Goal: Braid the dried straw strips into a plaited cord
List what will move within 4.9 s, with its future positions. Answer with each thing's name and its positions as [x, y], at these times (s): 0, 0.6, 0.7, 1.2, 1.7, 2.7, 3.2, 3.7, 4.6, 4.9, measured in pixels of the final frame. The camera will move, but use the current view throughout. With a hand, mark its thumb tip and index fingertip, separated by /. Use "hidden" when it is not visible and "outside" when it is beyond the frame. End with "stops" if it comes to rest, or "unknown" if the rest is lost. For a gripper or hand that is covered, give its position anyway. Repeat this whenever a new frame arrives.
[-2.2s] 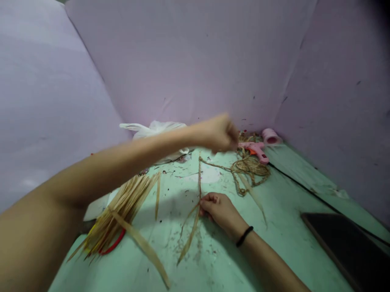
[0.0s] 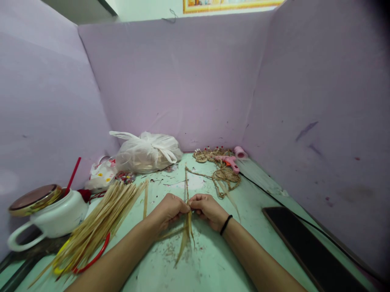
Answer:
wide dried straw strip: [169, 234] [170, 237] [169, 240] [165, 243] [169, 242] [204, 258] [206, 259] [214, 257] [228, 253] [219, 241]
left hand: [187, 212]/[184, 212] [189, 212]/[185, 210] [189, 212]/[188, 203] [187, 207]/[188, 207] [188, 206]/[187, 207] [186, 210]/[183, 211] stops
right hand: [190, 206]/[190, 205] [191, 207]/[191, 205] [190, 206]/[192, 205] [190, 205]/[192, 205] [191, 204]/[192, 205] [191, 211]/[190, 213] [192, 208]/[197, 211] [187, 216]/[184, 222] [187, 213]/[190, 213] [202, 235]/[210, 240]

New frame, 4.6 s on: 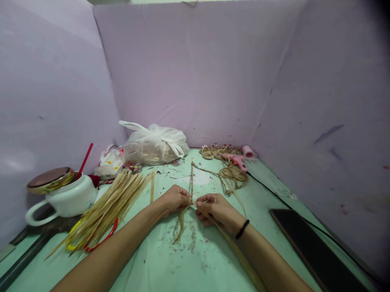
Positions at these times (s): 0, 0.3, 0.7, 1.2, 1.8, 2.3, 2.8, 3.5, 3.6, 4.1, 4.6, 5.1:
wide dried straw strip: [235, 247] [226, 235] [240, 252] [239, 252] hidden hidden hidden hidden [223, 236] [189, 244] [151, 252] [150, 251]
left hand: [194, 202]/[191, 203] [193, 203]/[190, 204] [194, 204]/[190, 205] [193, 204]/[191, 205] [189, 202]/[187, 204] [184, 204]/[184, 207] [193, 214]/[193, 217] [190, 205]/[188, 205] [190, 205]/[189, 205] [191, 204]/[188, 206] [191, 204]/[191, 206] [178, 203]/[180, 205]
right hand: [194, 206]/[197, 206] [208, 228]/[216, 234] [210, 237]/[221, 243] [210, 240]/[220, 246] [189, 201]/[189, 205] [192, 204]/[192, 207] [193, 203]/[193, 204] [195, 204]/[194, 206] [197, 207]/[197, 210] [192, 211]/[190, 217] [192, 203]/[193, 206] [193, 206]/[194, 207]

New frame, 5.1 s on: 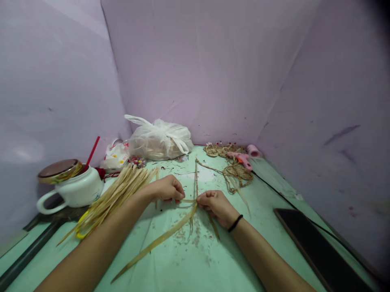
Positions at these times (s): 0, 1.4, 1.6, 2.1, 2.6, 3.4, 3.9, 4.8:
left hand: [183, 198]/[185, 200] [195, 205]/[192, 206] [188, 198]/[189, 202] [194, 200]/[186, 205] [190, 196]/[188, 201] [195, 201]/[191, 203] [194, 199]/[188, 198] [198, 203]/[196, 202]

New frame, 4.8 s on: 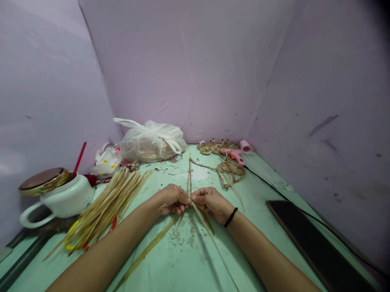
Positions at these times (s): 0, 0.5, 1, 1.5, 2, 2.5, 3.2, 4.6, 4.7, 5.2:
left hand: [191, 203]/[189, 202] [192, 200]/[189, 203] [190, 200]/[185, 201] [189, 202]/[186, 203] [190, 201]/[184, 202] [191, 204]/[186, 205] [190, 202]/[186, 203] [190, 203]/[187, 210] [186, 197]/[185, 204] [187, 205]/[186, 205]
right hand: [191, 199]/[193, 202] [192, 202]/[193, 200] [194, 203]/[194, 201] [194, 206]/[192, 209] [207, 191]/[208, 198] [212, 232]/[213, 238] [214, 219]/[214, 223] [191, 204]/[191, 205] stops

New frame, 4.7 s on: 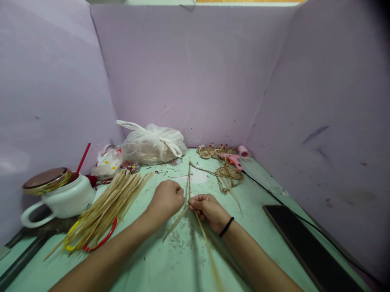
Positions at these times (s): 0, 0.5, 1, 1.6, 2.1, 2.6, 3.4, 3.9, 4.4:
left hand: [186, 200]/[185, 207] [187, 208]/[186, 208] [189, 207]/[183, 207] [187, 207]/[185, 208] [189, 215]/[188, 218] [186, 204]/[187, 205] unknown
right hand: [190, 205]/[191, 208] [192, 208]/[191, 210] [190, 213]/[188, 218] [189, 206]/[189, 211] [190, 209]/[190, 209] [190, 209]/[189, 207] [192, 218]/[188, 223] [195, 201]/[194, 208] [191, 206]/[190, 211]

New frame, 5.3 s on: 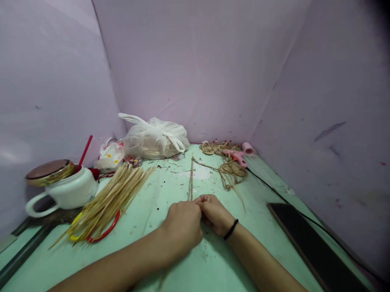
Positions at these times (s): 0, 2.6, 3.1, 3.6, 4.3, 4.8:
thin dried straw strip: [144, 181] [141, 173] [129, 165] [211, 206] [226, 222] [223, 223]
right hand: [195, 209]/[194, 208] [152, 159]/[153, 161] [148, 145]/[149, 145] [196, 171]/[201, 177] [206, 207]/[204, 207] [204, 208]/[200, 212]

